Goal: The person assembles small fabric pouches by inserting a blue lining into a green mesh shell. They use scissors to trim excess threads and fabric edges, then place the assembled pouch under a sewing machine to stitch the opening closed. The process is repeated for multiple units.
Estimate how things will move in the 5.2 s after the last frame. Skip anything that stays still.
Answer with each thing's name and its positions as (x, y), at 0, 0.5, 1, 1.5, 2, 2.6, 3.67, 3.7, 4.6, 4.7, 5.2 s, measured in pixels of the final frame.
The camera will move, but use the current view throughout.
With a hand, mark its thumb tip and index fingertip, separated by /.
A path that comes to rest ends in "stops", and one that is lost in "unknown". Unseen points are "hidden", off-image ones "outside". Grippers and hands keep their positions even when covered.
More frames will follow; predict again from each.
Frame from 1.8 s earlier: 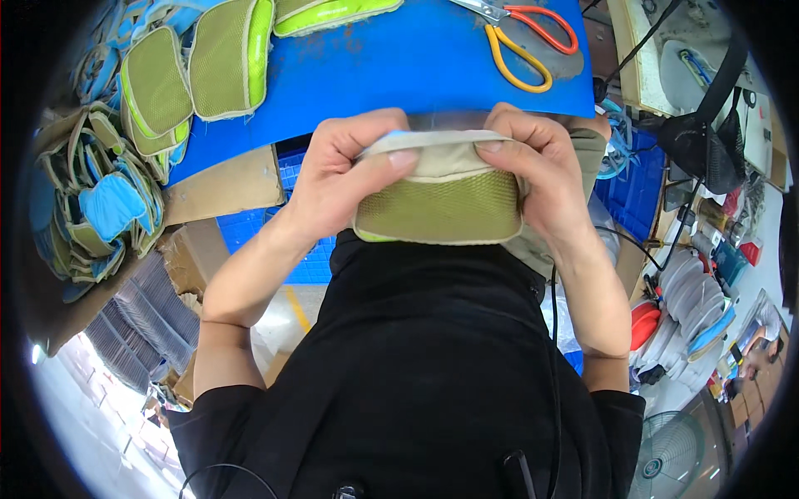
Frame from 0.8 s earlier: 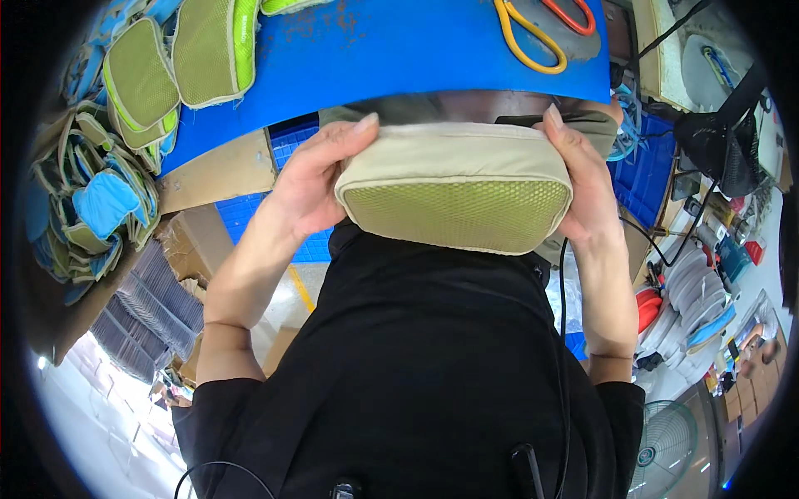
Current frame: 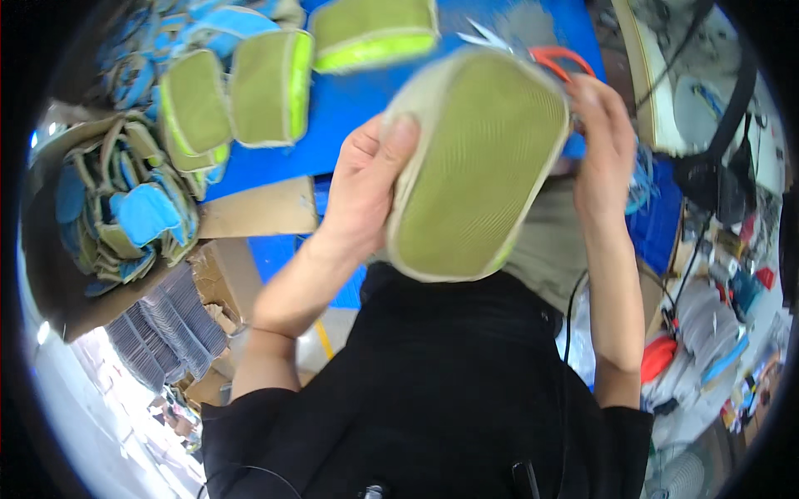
green mesh pouch with beige sides: (474, 165) (448, 93) (471, 65) (478, 70) (466, 87) (479, 87) (481, 85) (480, 84) outside outside hidden
scissors with red and yellow handles: (534, 60) (534, 60) (534, 60) (534, 60) (534, 60) (534, 60) (534, 60) (534, 60) (534, 60) (528, 66) (530, 78)
left hand: (414, 121)/(447, 117) (398, 93)/(422, 48) (329, 81)/(359, 35) (327, 92)/(359, 47) (429, 111)/(430, 49) (427, 108)/(419, 52) (339, 77)/(383, 33) (338, 77)/(381, 33) outside unknown
right hand: (587, 89)/(568, 82) (566, 91)/(531, 59) (594, 118)/(570, 64) (628, 100)/(605, 64) (603, 114)/(577, 62) (622, 119)/(596, 75) (618, 120)/(600, 86) (619, 120)/(600, 85) (554, 131)/(563, 117) (551, 127)/(566, 103) (548, 115)/(565, 63)

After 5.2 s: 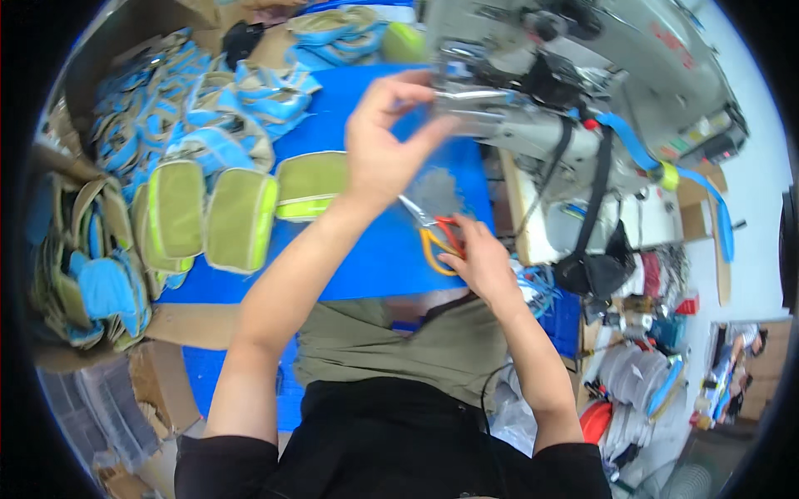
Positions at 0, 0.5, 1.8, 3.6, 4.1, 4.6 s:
scissors with red and yellow handles: (433, 232) (539, 208) (457, 209) (438, 232) stops
left hand: (449, 123)/(431, 96) (450, 112)/(426, 92) (441, 107)/(432, 103) (372, 284)/(370, 268) (372, 285)/(370, 272) (279, 118)/(286, 120)
right hand: (446, 259)/(459, 218) (568, 234)/(524, 179) (435, 218)/(459, 165) unknown

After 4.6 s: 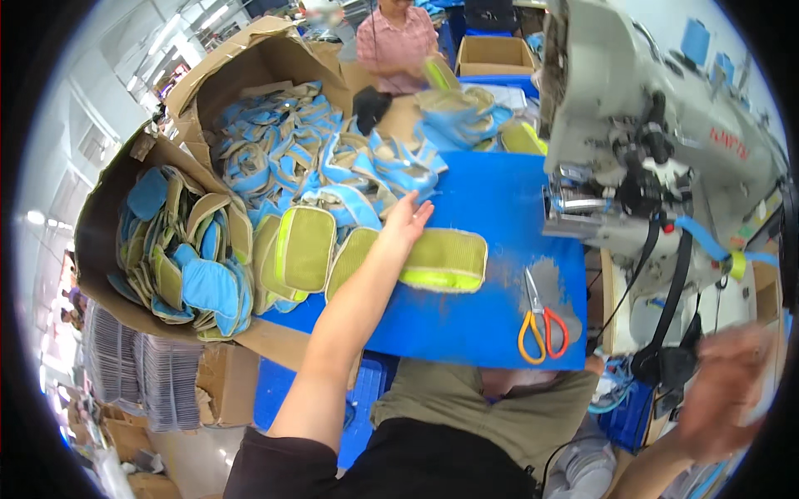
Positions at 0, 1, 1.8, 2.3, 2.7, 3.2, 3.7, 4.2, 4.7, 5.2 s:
blue and beige zippered fabric loop: hidden (401, 226) (538, 344) (514, 347) (475, 355) (503, 362) (507, 353) (481, 327) (492, 324) (485, 326)
blue and beige zippered fabric loop: hidden (394, 196) (484, 271) (289, 125) (267, 179) stops
small blue binding scrap: hidden hidden hidden (492, 269) (492, 269) (517, 236) (513, 235) hidden hidden hidden
left hand: (416, 189)/(420, 192) (386, 269)/(398, 251) (456, 337)/(463, 311) (307, 143)/(298, 146) (463, 287)/(463, 265) (477, 292)/(478, 316) (458, 326)/(484, 350) (440, 231)/(468, 230) (460, 274)/(489, 261) (438, 261)/(464, 243)
right hand: (748, 402)/(728, 317) (492, 358)/(504, 328) (566, 369)/(553, 347) (523, 375)/(515, 360) (470, 398)/(462, 387) (491, 395)/(485, 385) (479, 386)/(470, 380) (491, 410)/(501, 406) (493, 372)/(509, 338) (501, 374)/(507, 361)

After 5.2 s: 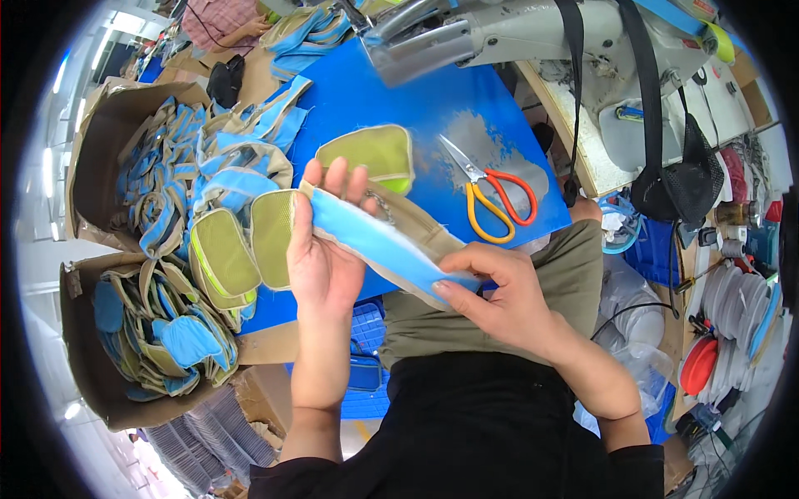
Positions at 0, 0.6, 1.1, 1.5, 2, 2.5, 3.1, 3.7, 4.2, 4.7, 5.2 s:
blue and beige zippered fabric loop: (390, 243) (413, 252) (408, 249) (404, 250) (401, 250) (378, 266) (363, 305) (426, 379) (366, 258) (413, 254) (402, 260)
green mesh panel with neon stripe: (367, 157) (367, 157) (367, 157) (367, 157) (367, 157) (367, 157) (367, 157) (376, 161) (372, 210) (391, 180) (397, 216)
left hand: (291, 202)/(314, 162) (382, 233)/(399, 192) (338, 229)/(348, 189) (332, 234)/(338, 190) (333, 236)/(338, 192) (285, 195)/(302, 169) (265, 235)/(285, 211) (361, 155)/(346, 125) (366, 230)/(363, 214) (402, 221)/(421, 215) (390, 256)/(374, 246)
right hand: (443, 292)/(444, 272) (443, 281)/(447, 262) (447, 280)/(455, 265) (443, 273)/(450, 256) (437, 276)/(437, 268) (448, 337)/(441, 334) (495, 373)/(496, 366) (444, 412)/(421, 410) (396, 247)/(393, 245) (436, 243)/(434, 234) (443, 251)/(446, 245)

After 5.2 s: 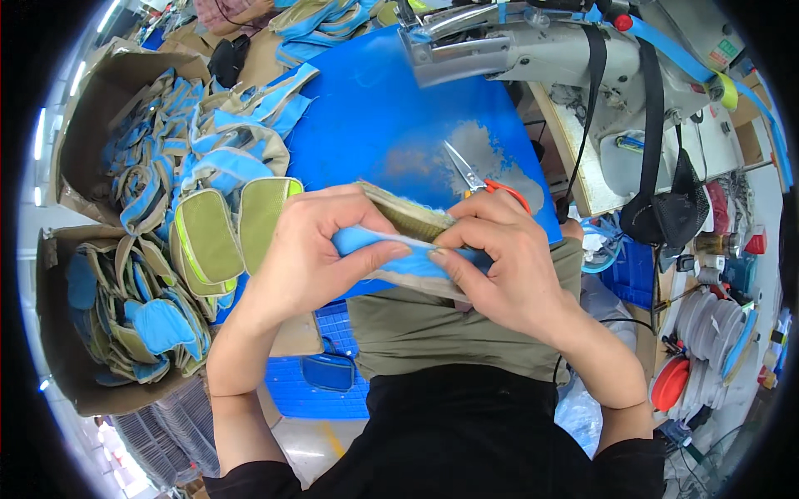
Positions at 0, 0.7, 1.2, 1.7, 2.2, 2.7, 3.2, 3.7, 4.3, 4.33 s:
blue and beige zippered fabric loop: (409, 259) (410, 270) (410, 279) (412, 285) (423, 299) (384, 156) (430, 103) (405, 102) (406, 94) (404, 94)
green mesh panel with neon stripe: (406, 215) (411, 238) (409, 254) (414, 263) (415, 242) (386, 201) (487, 151) (458, 167) (446, 120) (446, 120)
left hand: (397, 254)/(383, 242) (387, 248)/(360, 257) (384, 266)/(352, 280) (384, 273)/(346, 289) (387, 243)/(326, 239) (382, 76)/(388, 55) (279, 34)/(311, 9) (407, 76)/(408, 75) (427, 63)/(422, 62) (426, 71)/(420, 68)
right hand: (450, 254)/(454, 248) (445, 268)/(465, 265) (446, 272)/(484, 278) (449, 283)/(492, 289) (450, 287)/(436, 272) (427, 123)/(411, 125) (442, 69)/(427, 75) (442, 110)/(427, 103) (444, 76)/(429, 80) (445, 77)/(432, 80)

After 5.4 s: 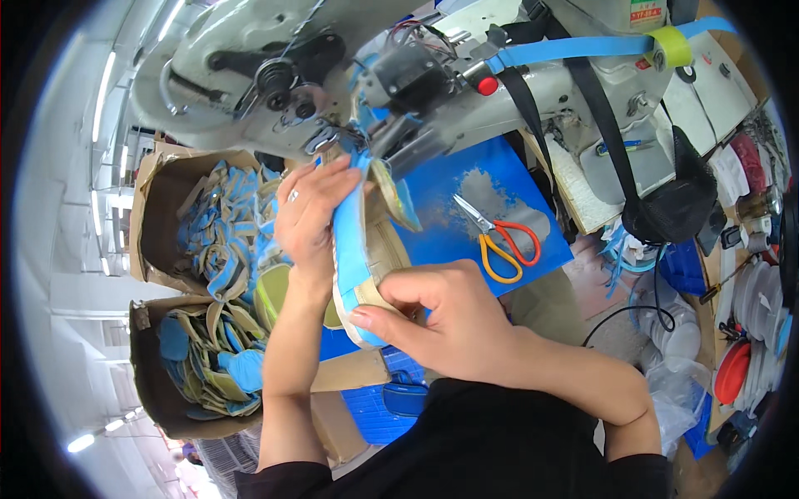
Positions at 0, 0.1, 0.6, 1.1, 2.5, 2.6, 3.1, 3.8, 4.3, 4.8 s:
blue and beige zippered fabric loop: (362, 256) (370, 242) (373, 210) (375, 202) (353, 211) (361, 214) (388, 217) (357, 230) (364, 232) (375, 211)
green mesh panel with neon stripe: (393, 200) (392, 197) (394, 188) hidden (385, 185) (389, 188) (390, 194) (391, 204) (395, 209) (394, 185)
left hand: (366, 188)/(355, 176) (357, 196)/(344, 185) (393, 224)/(384, 205) (385, 210)/(385, 187) (350, 196)/(335, 181) (372, 213)/(353, 192) (381, 220)/(393, 195) (354, 195)/(348, 185) (384, 216)/(365, 190) (380, 205)/(372, 179)
right hand: (372, 312)/(392, 309) (388, 266)/(403, 255) (396, 213)/(399, 197) (395, 195)/(394, 177) (394, 200)/(400, 183) (397, 202)/(402, 186) (405, 205)/(401, 190) (394, 219)/(395, 203) (398, 213)/(397, 203) (388, 190)/(385, 182)

